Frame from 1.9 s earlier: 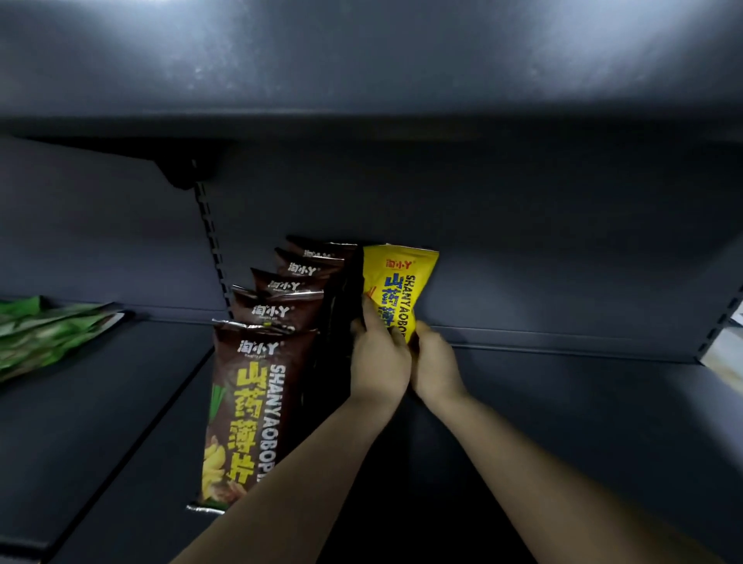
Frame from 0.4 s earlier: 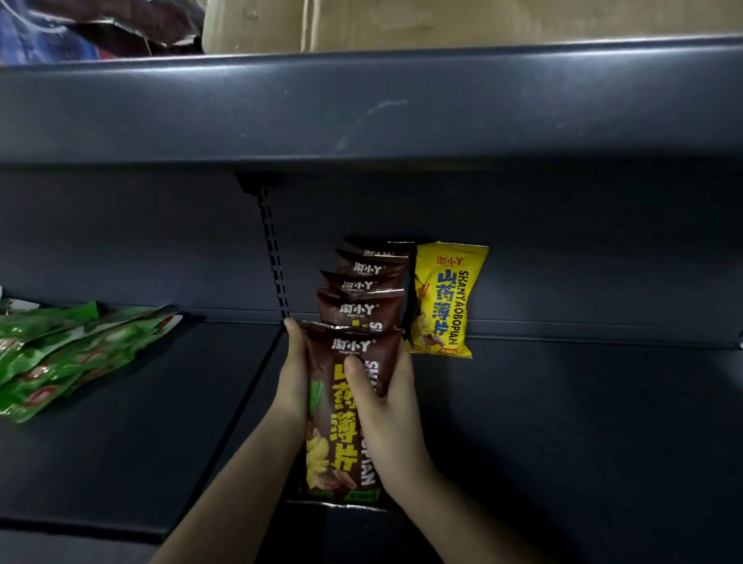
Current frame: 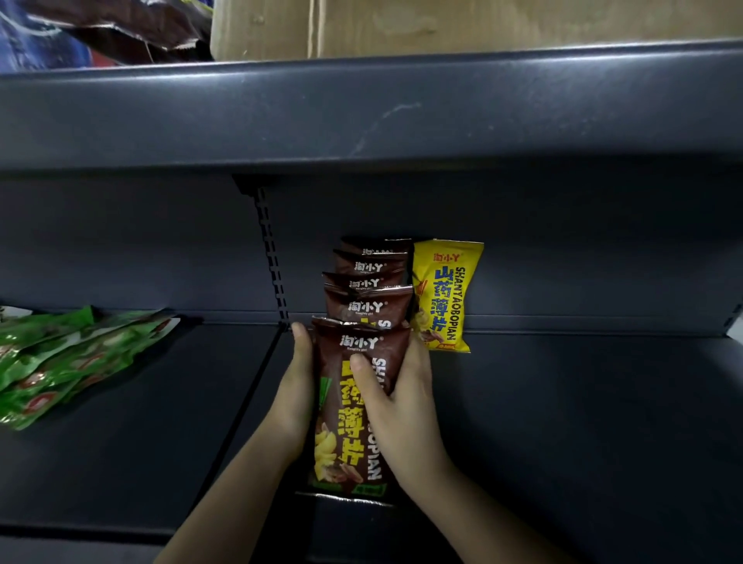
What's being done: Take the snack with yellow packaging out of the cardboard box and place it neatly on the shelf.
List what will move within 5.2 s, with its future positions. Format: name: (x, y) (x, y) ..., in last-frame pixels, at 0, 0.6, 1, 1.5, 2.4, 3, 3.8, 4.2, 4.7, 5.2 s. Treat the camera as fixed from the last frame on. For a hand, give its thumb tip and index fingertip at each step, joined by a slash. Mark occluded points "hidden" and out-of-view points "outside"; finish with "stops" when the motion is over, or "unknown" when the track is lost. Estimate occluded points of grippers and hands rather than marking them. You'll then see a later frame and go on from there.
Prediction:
brown snack bag: (354, 409) (356, 398) (356, 394) (365, 399) stops
left hand: (308, 318)/(362, 332) (317, 344)/(354, 351) (305, 347)/(322, 363) outside outside outside outside outside outside outside
right hand: (349, 356)/(391, 316) (328, 428)/(387, 333) (361, 404)/(397, 346) outside outside outside outside outside outside outside

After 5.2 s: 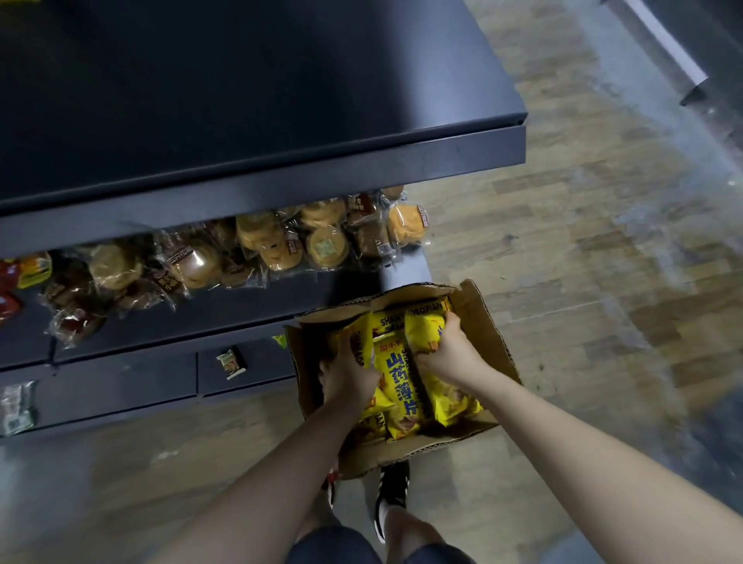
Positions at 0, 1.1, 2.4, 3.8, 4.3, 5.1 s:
yellow snack bag: (360, 361) outside outside outside stops
yellow snack bag: (439, 361) hidden outside outside outside outside
left hand: (377, 368)/(346, 326) outside outside outside outside outside
right hand: (414, 358)/(447, 311) outside outside outside outside outside

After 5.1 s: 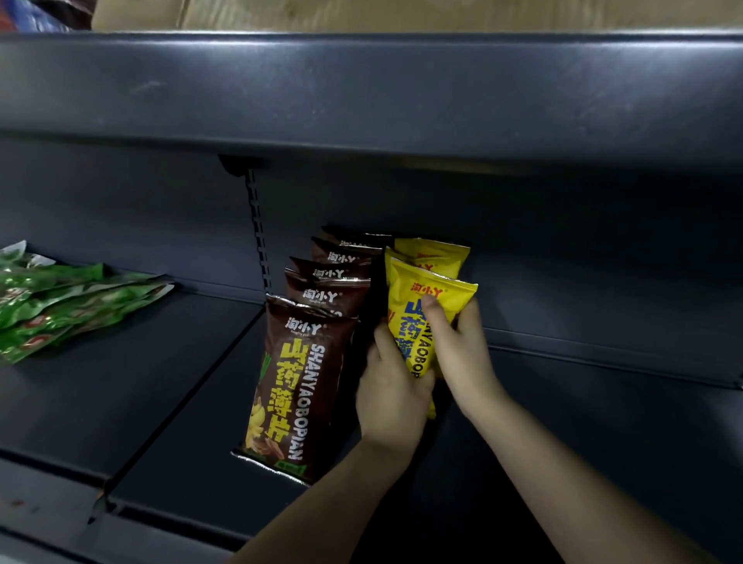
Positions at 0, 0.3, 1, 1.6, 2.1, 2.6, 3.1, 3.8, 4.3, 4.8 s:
yellow snack bag: (420, 328) (416, 334) (410, 333) (412, 331) (413, 339) (408, 336) (410, 337) (389, 327) stops
left hand: (432, 359)/(390, 324) (431, 361)/(386, 336) (423, 372)/(379, 339) (429, 397)/(375, 331) (453, 341)/(396, 274) (445, 386)/(376, 309) (444, 398)/(375, 336) outside/(614, 555) outside outside
right hand: (419, 291)/(426, 292) (431, 304)/(423, 304) (430, 312)/(429, 308) (397, 361)/(416, 333) (406, 321)/(420, 307) (422, 311)/(452, 268) (432, 292)/(439, 302) outside outside outside

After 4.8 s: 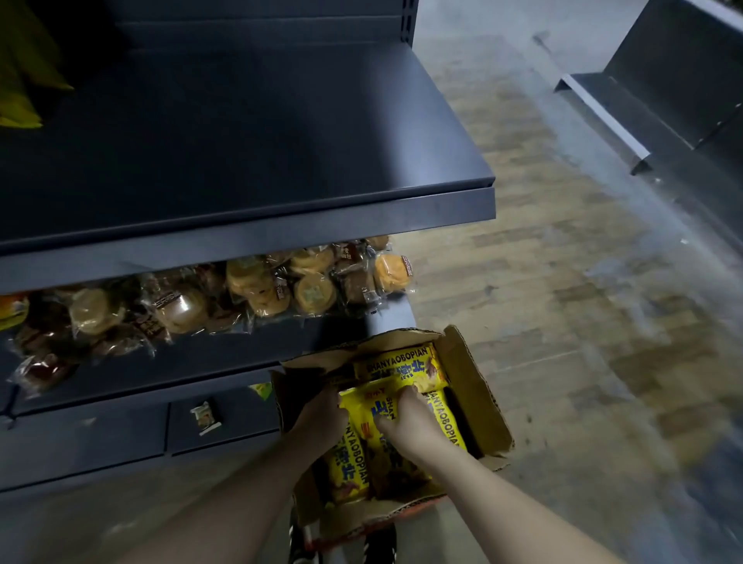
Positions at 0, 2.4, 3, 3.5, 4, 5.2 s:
yellow snack bag: hidden hidden (357, 424) (358, 413) (346, 418) outside
yellow snack bag: hidden (392, 380) (391, 376) (413, 398) (397, 367) (91, 38)
right hand: (376, 412)/(400, 398) (384, 399)/(413, 353) (388, 395)/(404, 358) (410, 387)/(409, 381) (364, 346)/(354, 337) (38, 44)/outside

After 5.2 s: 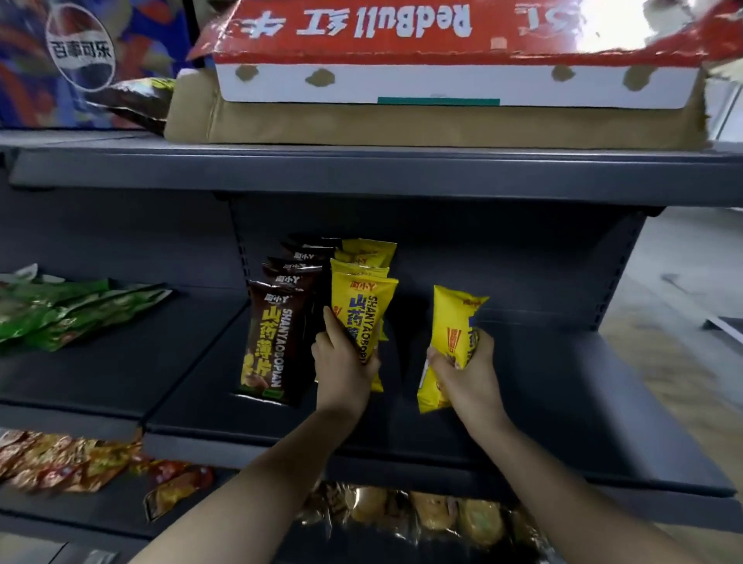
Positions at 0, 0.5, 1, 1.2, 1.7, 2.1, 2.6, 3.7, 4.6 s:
brown snack bag: (273, 342) (273, 342) (273, 342) (273, 342) (273, 342) (273, 342) (273, 342) (273, 342) (292, 346)
yellow snack bag: (360, 326) (354, 325) (352, 323) (353, 323) (352, 284) stops
yellow snack bag: (450, 347) (424, 333) (423, 334) (422, 334) (403, 332) (369, 343) (348, 350) (349, 337) (338, 344)
left hand: (375, 352)/(323, 309) (379, 362)/(319, 337) (364, 332)/(356, 294) (378, 334)/(358, 295) (408, 309)/(388, 286) (377, 289)/(376, 292) (336, 314)/(335, 311) (354, 381)/(322, 320) (275, 317)/(278, 321)
right hand: (430, 349)/(459, 326) (408, 334)/(438, 321) (410, 335)/(433, 329) (408, 336)/(432, 330) (382, 341)/(420, 321) (365, 363)/(370, 347) (340, 370)/(351, 367) (329, 352)/(363, 320) (319, 349)/(351, 316)

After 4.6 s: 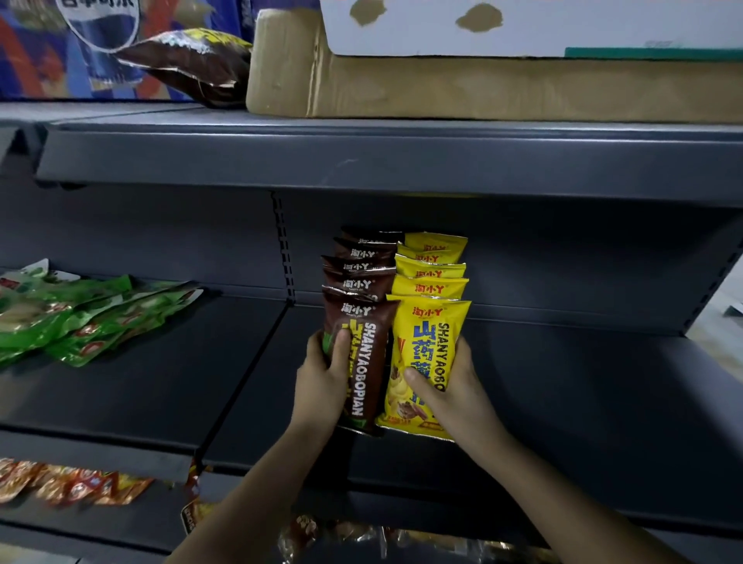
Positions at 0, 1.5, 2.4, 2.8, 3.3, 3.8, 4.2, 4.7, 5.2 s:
yellow snack bag: (425, 366) (438, 367) (448, 398) hidden hidden hidden hidden hidden hidden
left hand: (343, 331)/(339, 332) (401, 373)/(336, 344) outside outside outside outside outside outside outside
right hand: (403, 372)/(431, 328) (448, 387)/(462, 346) outside outside outside outside outside outside outside

